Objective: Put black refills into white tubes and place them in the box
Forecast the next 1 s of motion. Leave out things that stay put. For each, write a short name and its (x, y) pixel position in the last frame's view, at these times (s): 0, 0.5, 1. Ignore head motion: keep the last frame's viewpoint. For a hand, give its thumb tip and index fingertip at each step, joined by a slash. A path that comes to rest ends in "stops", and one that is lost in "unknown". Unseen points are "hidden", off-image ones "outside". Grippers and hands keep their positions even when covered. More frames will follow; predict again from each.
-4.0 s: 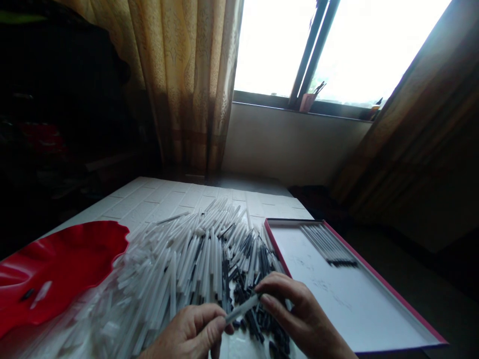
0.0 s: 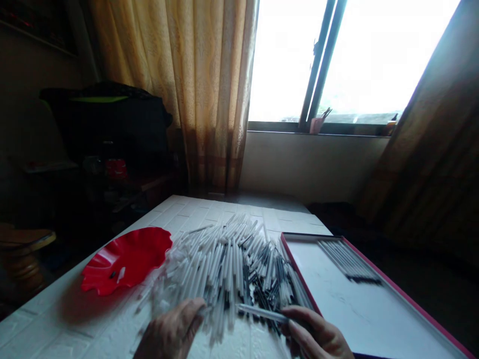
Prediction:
left hand: (195, 316)/(203, 304) (236, 325)/(248, 323) (244, 325)/(255, 324)

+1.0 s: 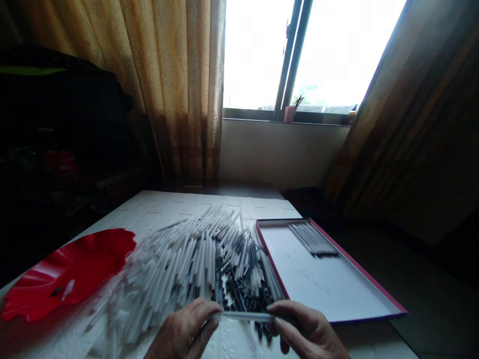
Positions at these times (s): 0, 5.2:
white pen tube with black tip: (245, 315) (293, 228)
right hand: (275, 317)/(265, 314) (295, 247)/(297, 241)

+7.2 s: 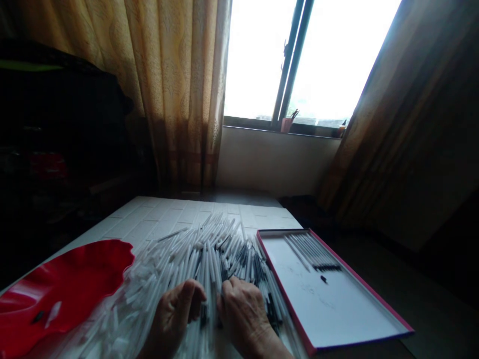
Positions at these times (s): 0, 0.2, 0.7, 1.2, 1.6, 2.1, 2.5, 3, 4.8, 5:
white pen tube: hidden (223, 272) (230, 303) (228, 299) (223, 292) (221, 294) (224, 296) (227, 299) (238, 322) (239, 322)
black pen refill: hidden hidden hidden hidden hidden (269, 286) (267, 293) (269, 296) hidden hidden
left hand: (192, 283)/(204, 305) (202, 288)/(209, 295) (218, 309)/(227, 297) (221, 313)/(225, 300) (217, 308)/(222, 297) (217, 304)/(219, 291) (217, 306)/(221, 295) (219, 309)/(223, 297) (227, 330)/(234, 322) (227, 330)/(234, 322)
right hand: (225, 295)/(223, 300) (237, 289)/(235, 297) (251, 299)/(242, 303) (257, 318)/(255, 322) (264, 317)/(258, 321) (303, 295)/(296, 293) (296, 297)/(289, 298) (304, 300)/(295, 303) unknown

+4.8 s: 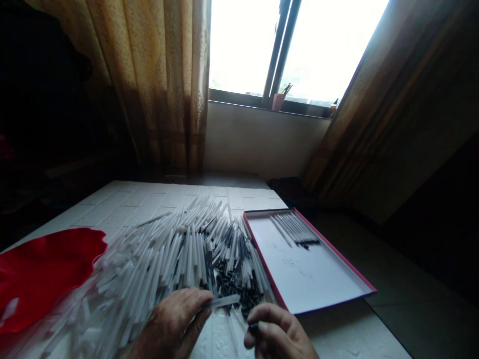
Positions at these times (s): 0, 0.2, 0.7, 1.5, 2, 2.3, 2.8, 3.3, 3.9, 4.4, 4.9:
white pen tube: (219, 302) (219, 303) (222, 313) (225, 312) stops
small black pen tip: hidden (251, 323) (248, 313) (247, 312) (246, 317) (246, 318) (247, 317) (246, 312) (246, 314) stops
left hand: (206, 311)/(215, 302) (206, 312)/(214, 303) (209, 317)/(218, 310) (211, 317)/(222, 307) (210, 322)/(222, 313) (210, 322)/(222, 313) (211, 319)/(222, 312) (211, 316)/(222, 310) (208, 319)/(222, 311) stops

